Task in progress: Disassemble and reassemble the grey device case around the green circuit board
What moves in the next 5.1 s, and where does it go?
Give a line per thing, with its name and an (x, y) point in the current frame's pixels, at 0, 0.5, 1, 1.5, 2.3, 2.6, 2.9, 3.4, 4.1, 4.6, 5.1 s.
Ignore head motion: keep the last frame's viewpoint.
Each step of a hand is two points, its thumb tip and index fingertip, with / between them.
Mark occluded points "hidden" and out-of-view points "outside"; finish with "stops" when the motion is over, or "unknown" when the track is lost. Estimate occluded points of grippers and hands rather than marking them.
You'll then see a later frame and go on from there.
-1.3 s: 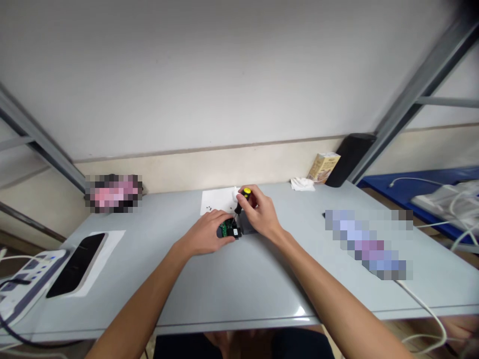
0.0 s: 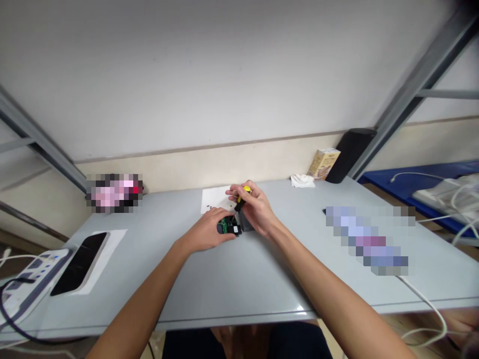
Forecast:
black and yellow screwdriver: (240, 203) (241, 204) (241, 204) (244, 204) (238, 203) (241, 201) (243, 205) (246, 203) (250, 197) (244, 199) (239, 203)
left hand: (235, 237)/(236, 220) (235, 237)/(236, 220) (235, 237)/(236, 219) (235, 237)/(236, 220) (235, 236)/(229, 231) (235, 236)/(229, 230) (234, 236)/(229, 230) (235, 237)/(229, 230) (222, 212)/(223, 211) (218, 214)/(220, 217) (218, 215)/(221, 214)
right hand: (239, 187)/(242, 192) (240, 185)/(244, 192) (239, 186)/(245, 192) (242, 185)/(246, 196) (242, 184)/(239, 190) (250, 178)/(239, 185) (242, 185)/(245, 190) (244, 184)/(247, 197) (260, 176)/(257, 192) (253, 179)/(249, 194) (242, 186)/(243, 198)

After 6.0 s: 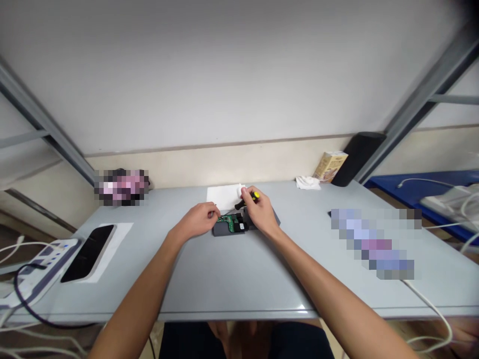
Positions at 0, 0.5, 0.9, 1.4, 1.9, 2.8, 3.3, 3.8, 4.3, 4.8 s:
black and yellow screwdriver: (241, 204) (234, 202) (222, 198) (228, 200) (226, 200) stops
right hand: (242, 188)/(245, 201) (230, 188)/(237, 199) (215, 194)/(221, 197) (218, 186)/(223, 192) (221, 184)/(224, 192) (221, 184)/(218, 190) (226, 181)/(218, 190) (224, 180)/(220, 186) (228, 179)/(221, 190) (228, 178)/(218, 185)

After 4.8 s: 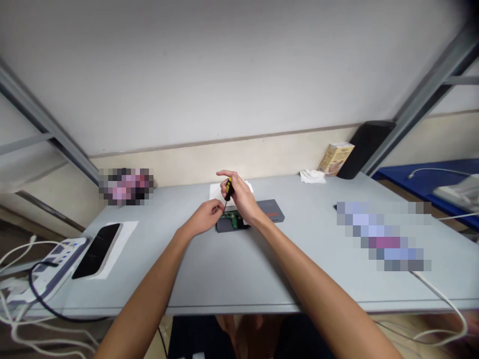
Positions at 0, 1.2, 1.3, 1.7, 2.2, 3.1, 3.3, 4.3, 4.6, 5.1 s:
black and yellow screwdriver: (228, 193) (227, 195) (230, 196) (227, 195) (227, 194) (229, 194) (231, 196) (234, 191) (270, 194) (279, 203)
left hand: (221, 211)/(223, 215) (220, 211)/(223, 215) (220, 211)/(224, 215) (220, 211)/(223, 215) (220, 211)/(223, 214) (221, 210)/(224, 215) (221, 210)/(224, 215) (221, 210)/(226, 214) (225, 230)/(229, 206) (227, 234)/(233, 205)
right hand: (230, 174)/(220, 181) (227, 177)/(226, 183) (225, 180)/(231, 184) (228, 176)/(224, 182) (229, 176)/(224, 182) (228, 177)/(221, 186) (224, 180)/(227, 189) (230, 176)/(228, 180) (261, 209)/(253, 195) (269, 218)/(261, 204)

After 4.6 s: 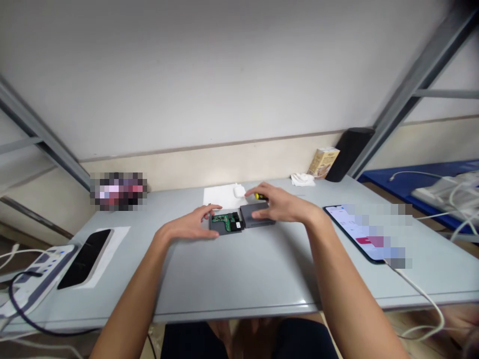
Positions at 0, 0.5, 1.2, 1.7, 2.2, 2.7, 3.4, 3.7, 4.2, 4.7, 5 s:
black and yellow screwdriver: (261, 197) (270, 206) (249, 215) (248, 215) (260, 185) (240, 192) (236, 194) (234, 194) (235, 193) (247, 180) (265, 177)
grey case base with green circuit board: (225, 222) (232, 227) (235, 229) (235, 228) (237, 226) (231, 219) (231, 219) (231, 219) (231, 219) (231, 219) (235, 218)
grey vented case cover: (257, 214) (256, 215) (240, 226) (238, 224) (239, 222) (231, 210) (231, 210) (231, 210) (231, 210) (231, 210) (236, 209)
left hand: (218, 234)/(222, 210) (220, 239)/(226, 210) (230, 243)/(230, 205) (231, 241)/(231, 206) (232, 233)/(229, 218) (214, 203)/(213, 218) (209, 206)/(210, 205) (209, 204)/(211, 207) (209, 201)/(211, 204) (218, 200)/(221, 202) (236, 213)/(239, 202)
right hand: (252, 213)/(244, 199) (261, 222)/(253, 208) (251, 242)/(239, 218) (248, 238)/(236, 217) (250, 182)/(247, 182) (244, 184)/(243, 189) (240, 185)/(239, 191) (239, 186)/(237, 191) (241, 184)/(238, 190) (256, 171)/(256, 162) (274, 163)/(272, 151)

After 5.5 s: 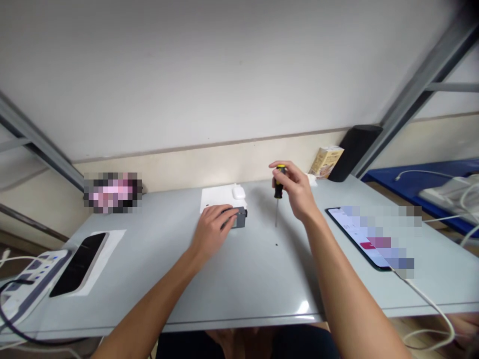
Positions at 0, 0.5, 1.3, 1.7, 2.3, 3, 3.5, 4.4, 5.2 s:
black and yellow screwdriver: (278, 190) (268, 211) (257, 190) (257, 188) (255, 188) (264, 186) (262, 187) (245, 191) (235, 195)
tiny black screw: (276, 244) (275, 248) (236, 217) (239, 209) hidden hidden hidden hidden hidden
left hand: (233, 217)/(239, 212) (233, 218)/(240, 212) (236, 218)/(237, 216) (232, 215)/(234, 216) (234, 215)/(232, 210) (236, 219)/(240, 210) (236, 219)/(241, 213) (198, 199)/(209, 195) (208, 206)/(210, 205)
right hand: (272, 171)/(270, 169) (258, 198)/(258, 198) (264, 174)/(264, 174) (264, 174)/(264, 172) (261, 178)/(261, 169) (267, 172)/(269, 167) (265, 174)/(265, 166) (252, 181)/(254, 183) (241, 189)/(244, 188)

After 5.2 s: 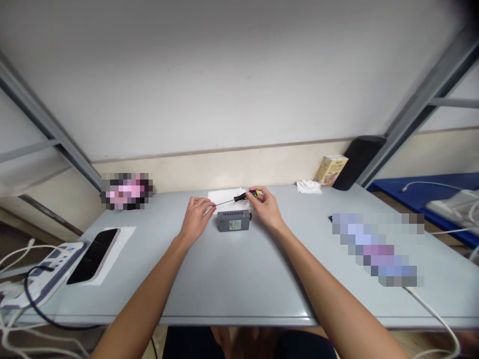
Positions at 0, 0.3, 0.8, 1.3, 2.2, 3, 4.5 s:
black and yellow screwdriver: (241, 197) (242, 196) (242, 195) (255, 191) (258, 187) (253, 194) (238, 199)
grey vented case cover: (234, 213) (234, 213) (234, 213) (234, 213) (234, 213) (238, 237) (233, 222)
left hand: (215, 207)/(217, 207) (214, 205)/(216, 206) (214, 204)/(217, 204) (216, 204)/(220, 200) (223, 214)/(226, 210) (229, 244)/(234, 217) (213, 208)/(216, 206)
right hand: (247, 192)/(250, 192) (248, 190)/(251, 190) (249, 190)/(252, 189) (261, 182)/(261, 181) (266, 178)/(266, 180) (259, 185)/(261, 187) (243, 196)/(246, 194)

